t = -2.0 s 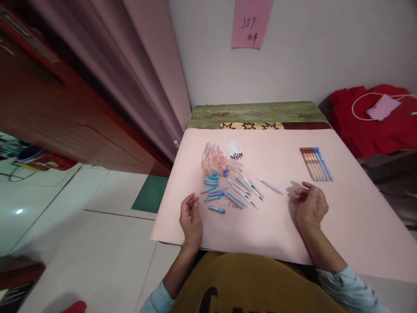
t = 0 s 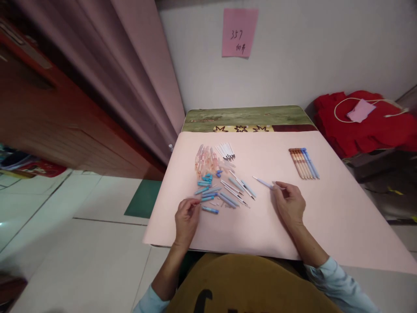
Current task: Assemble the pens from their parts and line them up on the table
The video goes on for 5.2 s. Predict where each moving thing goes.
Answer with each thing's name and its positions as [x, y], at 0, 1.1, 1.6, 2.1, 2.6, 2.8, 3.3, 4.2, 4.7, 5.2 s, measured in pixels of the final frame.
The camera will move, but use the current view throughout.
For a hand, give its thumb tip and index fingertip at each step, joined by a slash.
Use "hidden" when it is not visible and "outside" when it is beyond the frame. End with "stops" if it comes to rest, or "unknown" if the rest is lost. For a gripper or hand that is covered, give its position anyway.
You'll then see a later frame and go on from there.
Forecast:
blue pen upper section: [210, 210] [209, 205] [211, 205] [215, 205] [195, 195] [196, 195] [191, 206] [206, 210] [213, 217] [197, 209]
left hand: [199, 205]/[200, 203] [201, 209]/[204, 204] [203, 210]/[207, 205] [209, 209]/[212, 201] [193, 200]/[195, 197] [198, 199]/[201, 193] [194, 210]/[196, 207] [212, 213]/[211, 213] [216, 220]/[217, 218] [199, 211]/[200, 209]
right hand: [277, 187]/[277, 184] [288, 187]/[285, 184] [272, 188]/[272, 185] [271, 189]/[272, 186] [270, 193]/[269, 187] [243, 207]/[240, 205] [219, 206]/[219, 208] [223, 217]/[218, 218] [214, 225]/[219, 224] [234, 207]/[233, 207]

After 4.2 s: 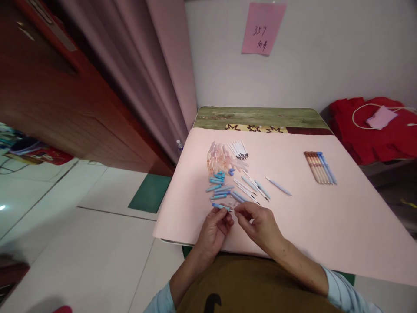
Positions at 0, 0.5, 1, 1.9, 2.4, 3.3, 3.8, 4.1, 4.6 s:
blue pen upper section: [220, 206] [228, 214] [211, 205] [224, 204] [225, 204] [193, 212] [212, 204] [239, 198] [249, 204]
left hand: [227, 210]/[225, 209] [232, 217]/[232, 215] [214, 207]/[214, 205] [224, 204]/[225, 203] [229, 206]/[228, 206] [197, 210]/[197, 211] [216, 204]/[215, 207] [239, 198]/[240, 201] [252, 204]/[252, 204]
right hand: [239, 214]/[234, 215] [232, 222]/[236, 222] [249, 205]/[247, 206] [240, 203]/[236, 203] [237, 209]/[234, 212] [215, 201]/[215, 204] [238, 206]/[237, 208] [259, 206]/[255, 204] [260, 211]/[260, 209]

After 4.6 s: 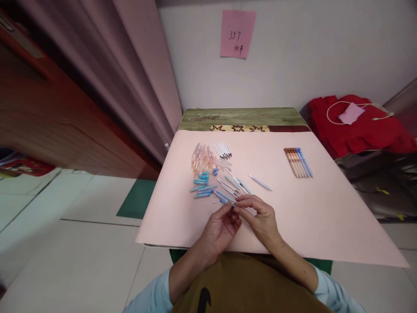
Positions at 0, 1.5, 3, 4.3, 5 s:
pale blue pen barrel: [259, 183] [241, 194] [240, 197] [243, 205] [242, 206]
blue pen upper section: [229, 203] [221, 190] [220, 188] [229, 189] [232, 192]
left hand: [232, 203]/[232, 203] [222, 187]/[222, 189] [228, 188]/[225, 189] [239, 196]/[239, 196] [242, 200]/[243, 203]
right hand: [237, 208]/[237, 207] [246, 198]/[245, 195] [246, 204]/[247, 201] [246, 212]/[246, 218] [245, 213]/[244, 220]

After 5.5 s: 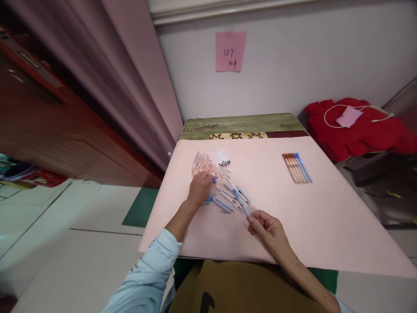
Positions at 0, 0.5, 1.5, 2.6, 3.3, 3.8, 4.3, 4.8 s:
pale blue pen barrel: [245, 210] [244, 211] [241, 215] [289, 187] [305, 170] [309, 172] stops
blue pen upper section: [237, 196] [236, 197] [233, 200] [284, 171] [301, 159] stops
small blue pen end cap: hidden [216, 176] [228, 192] [281, 163] [298, 153] stops
left hand: [212, 182]/[216, 179] [222, 178]/[222, 176] [228, 188]/[226, 189] [239, 227]/[239, 229] [237, 226]/[238, 226] [237, 226]/[238, 226] [236, 228]/[238, 230] [237, 230]/[239, 231]
right hand: [249, 218]/[249, 223] [248, 219]/[247, 224] [245, 223]/[245, 224] [292, 197]/[292, 194] [308, 168]/[309, 170] [325, 163]/[319, 167] [257, 178]/[252, 181] [252, 184]/[250, 185]

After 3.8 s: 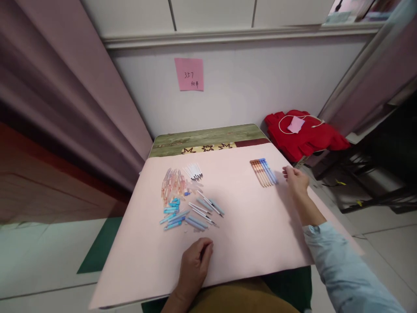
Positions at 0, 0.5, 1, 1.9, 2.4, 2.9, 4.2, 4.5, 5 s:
light aqua pen barrel: hidden [215, 210] [215, 210] [215, 210] [215, 210] [215, 210] [219, 198] stops
left hand: [211, 247]/[212, 246] [210, 250]/[212, 251] [210, 252]/[214, 252] [210, 253]/[214, 252] [210, 252]/[214, 252] [210, 252]/[214, 252] [193, 208]/[193, 209] [203, 197]/[204, 200] [203, 197]/[205, 199]
right hand: [284, 167]/[281, 171] [226, 191]/[223, 194] [223, 197]/[222, 198] [223, 197]/[222, 199] [223, 198]/[222, 199] [223, 197]/[222, 200] [224, 202]/[224, 203] [223, 200]/[223, 201] [223, 199]/[222, 198]

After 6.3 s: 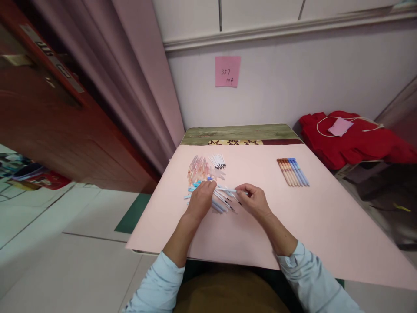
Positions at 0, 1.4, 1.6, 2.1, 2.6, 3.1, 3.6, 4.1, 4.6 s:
light aqua pen barrel: [229, 190] [226, 189] [227, 189] [230, 192] [239, 185] [242, 187] stops
clear pen grip tip: [217, 187] [214, 186] [216, 187] [219, 187] [230, 180] [234, 183] stops
left hand: [210, 191]/[215, 192] [214, 184]/[211, 186] [215, 185]/[213, 187] [223, 186]/[219, 188] [181, 188]/[180, 189] [180, 198]/[179, 199] [197, 203]/[198, 202] [196, 203]/[198, 202] [199, 205]/[200, 202]
right hand: [239, 193]/[235, 193] [252, 180]/[245, 178] [241, 187]/[239, 185] [236, 194]/[234, 192] [246, 189]/[245, 186] [247, 191]/[247, 189] [263, 182]/[262, 179] unknown

